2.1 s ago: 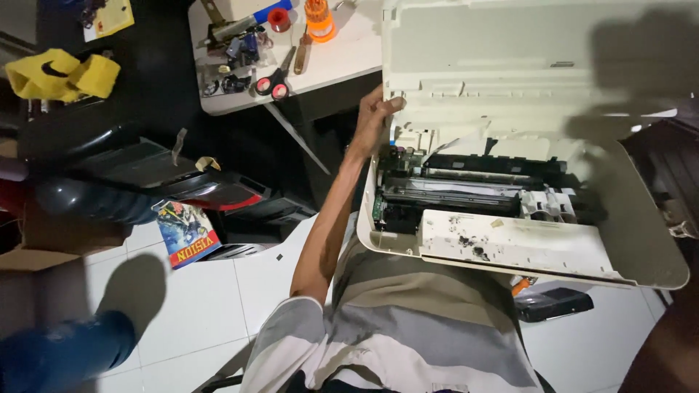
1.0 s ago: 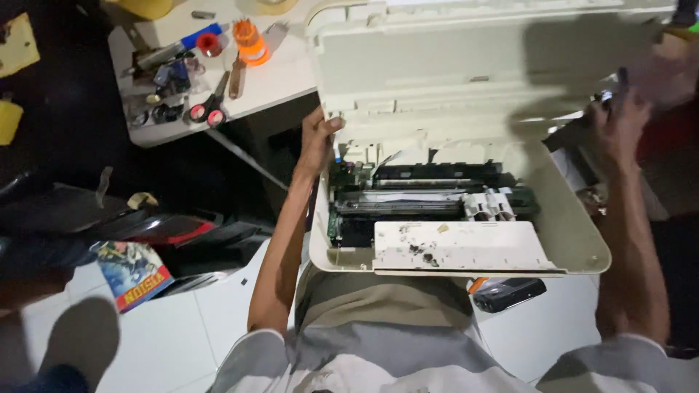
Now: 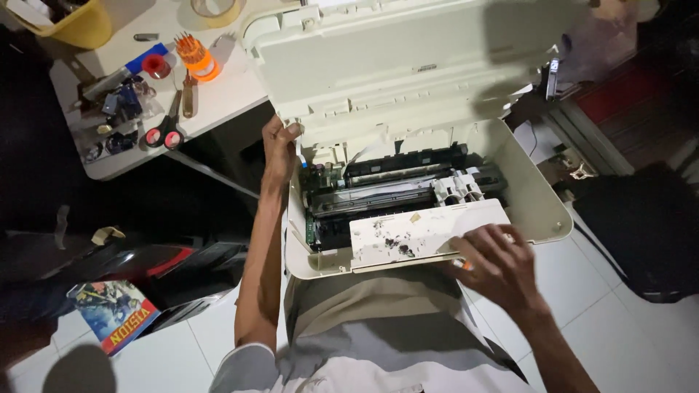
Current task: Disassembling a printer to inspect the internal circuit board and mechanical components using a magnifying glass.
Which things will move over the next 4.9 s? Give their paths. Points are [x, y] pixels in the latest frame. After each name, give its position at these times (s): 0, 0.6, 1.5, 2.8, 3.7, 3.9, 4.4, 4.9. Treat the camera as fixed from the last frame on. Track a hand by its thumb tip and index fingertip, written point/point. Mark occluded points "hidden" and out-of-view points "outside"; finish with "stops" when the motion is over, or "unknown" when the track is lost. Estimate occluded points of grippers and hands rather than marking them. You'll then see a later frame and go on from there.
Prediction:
white inkjet printer: [415, 153] [416, 150] [400, 152] [392, 161] stops
left hand: [298, 127]/[303, 113] [302, 122]/[306, 110] [280, 137]/[286, 124] [291, 138]/[289, 116] stops
right hand: [443, 257]/[452, 244] [403, 256]/[416, 261] [394, 272]/[418, 257] [301, 211]/[316, 198] [313, 205]/[308, 196] [318, 207]/[300, 195] [316, 199]/[307, 200] [315, 205]/[306, 205]

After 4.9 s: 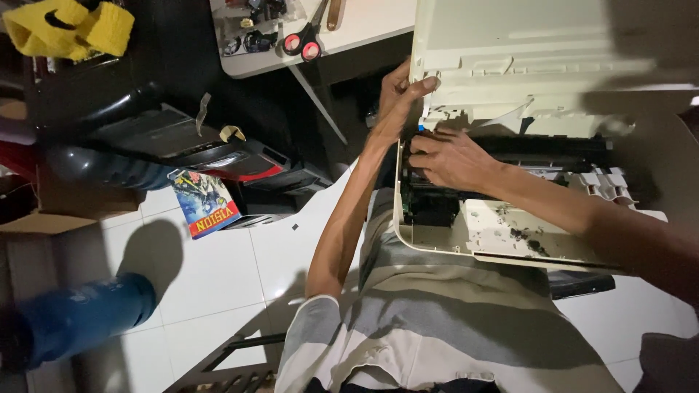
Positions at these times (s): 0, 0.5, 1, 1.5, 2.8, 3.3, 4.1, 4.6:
right hand: [424, 165]/[415, 163] [421, 168]/[422, 167] [409, 174]/[423, 174] [416, 166]/[410, 156] [425, 163]/[423, 157] [421, 165]/[421, 162] [422, 173]/[424, 170] [428, 171]/[413, 154]

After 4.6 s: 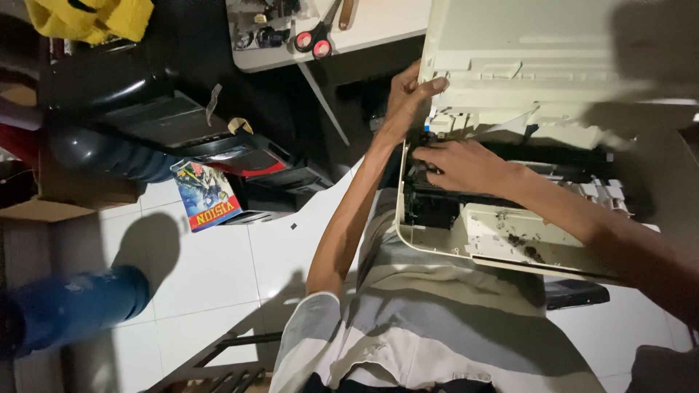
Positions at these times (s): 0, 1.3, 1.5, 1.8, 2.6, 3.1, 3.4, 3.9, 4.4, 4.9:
white inkjet printer: [550, 146] [595, 135] [594, 143] [589, 145] [583, 136] [595, 140] [579, 138] [580, 135] [565, 133] [560, 137]
left hand: [443, 82]/[447, 57] [446, 74]/[441, 61] [440, 69]/[441, 55] [430, 71]/[431, 61] [439, 81]/[442, 67] [448, 82]/[452, 65] [437, 86]/[438, 71] [437, 86]/[445, 62] [445, 83]/[443, 54] [444, 88]/[442, 56]
right hand: [430, 173]/[416, 156] [494, 262]/[483, 242] [493, 265]/[483, 247] [488, 273]/[484, 247] [645, 296]/[656, 247] unknown

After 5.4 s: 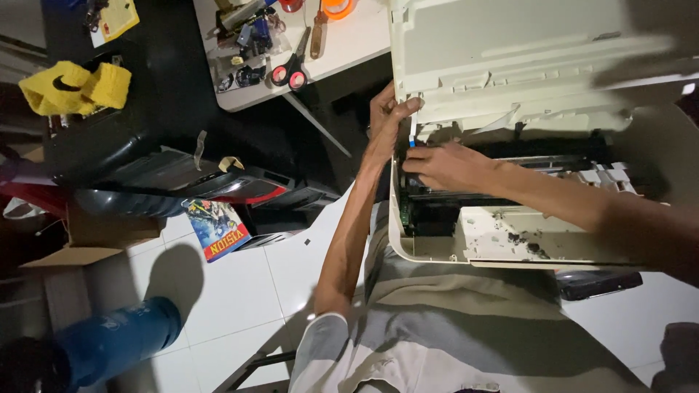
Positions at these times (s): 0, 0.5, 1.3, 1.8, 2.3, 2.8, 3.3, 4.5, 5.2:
white inkjet printer: [546, 136] [549, 138] [551, 139] [567, 142] [560, 140] [558, 140] [555, 141] [548, 139] [564, 138]
left hand: [419, 98]/[415, 72] [420, 96]/[415, 67] [419, 98]/[416, 71] [416, 95]/[417, 72] [407, 97]/[410, 81] [405, 98]/[408, 80] [403, 98]/[406, 78] [392, 98]/[395, 80] [411, 94]/[416, 72]
right hand: [422, 175]/[397, 166] [418, 177]/[399, 168] [409, 183]/[396, 169] [397, 177]/[392, 161] [400, 174]/[392, 161] [396, 176]/[387, 161] [399, 178]/[396, 171] [403, 174]/[394, 162] [406, 177]/[406, 172]

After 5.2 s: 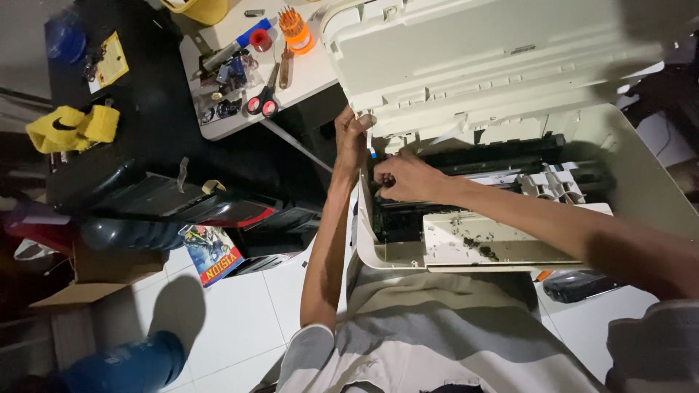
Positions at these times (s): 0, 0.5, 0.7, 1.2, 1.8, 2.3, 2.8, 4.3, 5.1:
white inkjet printer: [511, 142] [510, 143] [507, 146] [506, 144] [505, 145] [500, 146] [495, 147] [502, 148] [506, 140]
left hand: [372, 114]/[375, 95] [375, 116]/[378, 98] [375, 117]/[378, 98] [374, 114]/[376, 96] [374, 113]/[378, 98] [373, 113]/[375, 93] [374, 117]/[378, 101] [379, 122]/[380, 103] [388, 114]/[394, 87]
right hand: [382, 191]/[382, 186] [381, 186]/[376, 184] [383, 183]/[377, 182] [381, 187]/[376, 183] [382, 190]/[375, 180] [387, 188]/[373, 183] [393, 194]/[384, 189] [598, 145]/[617, 104] [666, 173]/[658, 179]

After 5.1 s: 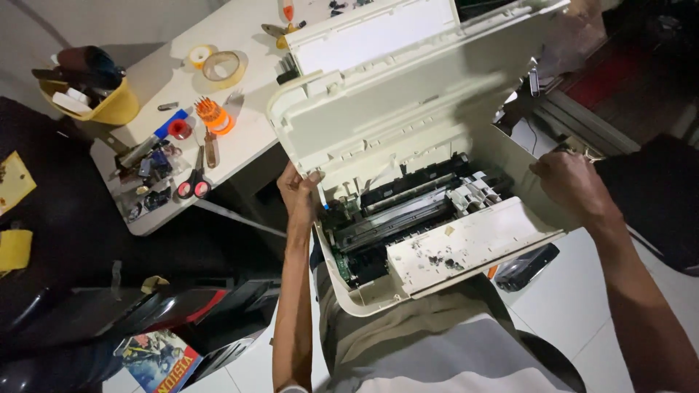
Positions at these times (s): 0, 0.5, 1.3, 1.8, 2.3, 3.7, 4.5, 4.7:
white inkjet printer: [421, 169] [420, 173] [420, 175] [431, 169] [432, 159] [425, 168] stops
left hand: [319, 171]/[317, 148] [321, 186]/[314, 163] [324, 185]/[320, 176] [356, 193]/[338, 177] [355, 180]/[333, 163] [344, 190]/[333, 184] [335, 200]/[322, 186] [338, 202]/[331, 196]
right hand: [537, 166]/[534, 171] [531, 161]/[524, 163] [533, 149]/[531, 151] [528, 124]/[515, 121] [508, 112]/[506, 109] [466, 160]/[468, 159] [465, 156]/[466, 155] [465, 155]/[467, 151]

